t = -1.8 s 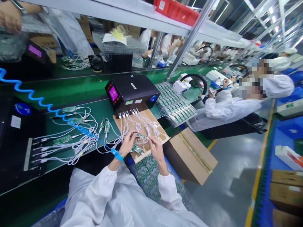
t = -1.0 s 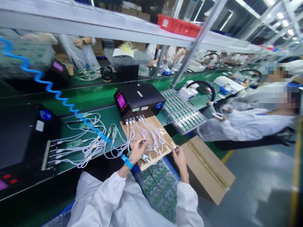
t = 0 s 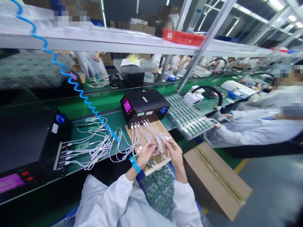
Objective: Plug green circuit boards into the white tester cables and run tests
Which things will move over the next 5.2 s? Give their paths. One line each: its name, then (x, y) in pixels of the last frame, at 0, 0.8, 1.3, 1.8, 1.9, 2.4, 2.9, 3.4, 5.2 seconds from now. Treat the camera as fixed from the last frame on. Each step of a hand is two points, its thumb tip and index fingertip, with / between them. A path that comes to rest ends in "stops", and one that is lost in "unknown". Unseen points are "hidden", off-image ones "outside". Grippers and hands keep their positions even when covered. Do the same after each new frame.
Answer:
green circuit board: (164, 141) (160, 151) (161, 153) (162, 152) (161, 152) (163, 152) (162, 157) (163, 151) (163, 151)
left hand: (155, 146)/(155, 145) (158, 147)/(157, 146) (159, 147)/(157, 147) (161, 146)/(159, 146) (161, 146)/(159, 147) (162, 145)/(160, 146) (160, 144)/(158, 146) (136, 119)/(132, 114) (43, 134)/(47, 130)
right hand: (165, 142)/(165, 140) (159, 145)/(157, 144) (159, 146)/(157, 146) (160, 145)/(159, 144) (160, 146)/(159, 146) (164, 147)/(161, 143) (163, 160)/(162, 161) (169, 157)/(168, 157) (120, 171)/(123, 162)

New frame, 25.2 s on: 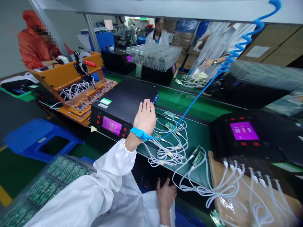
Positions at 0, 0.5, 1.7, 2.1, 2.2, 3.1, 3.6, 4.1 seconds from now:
green circuit board: (156, 135) (156, 135) (156, 135) (156, 135) (156, 135) (171, 132) (194, 125) (218, 120)
white tester cable: hidden hidden (171, 146) (171, 146) (170, 146) (163, 143) (173, 139) (168, 139)

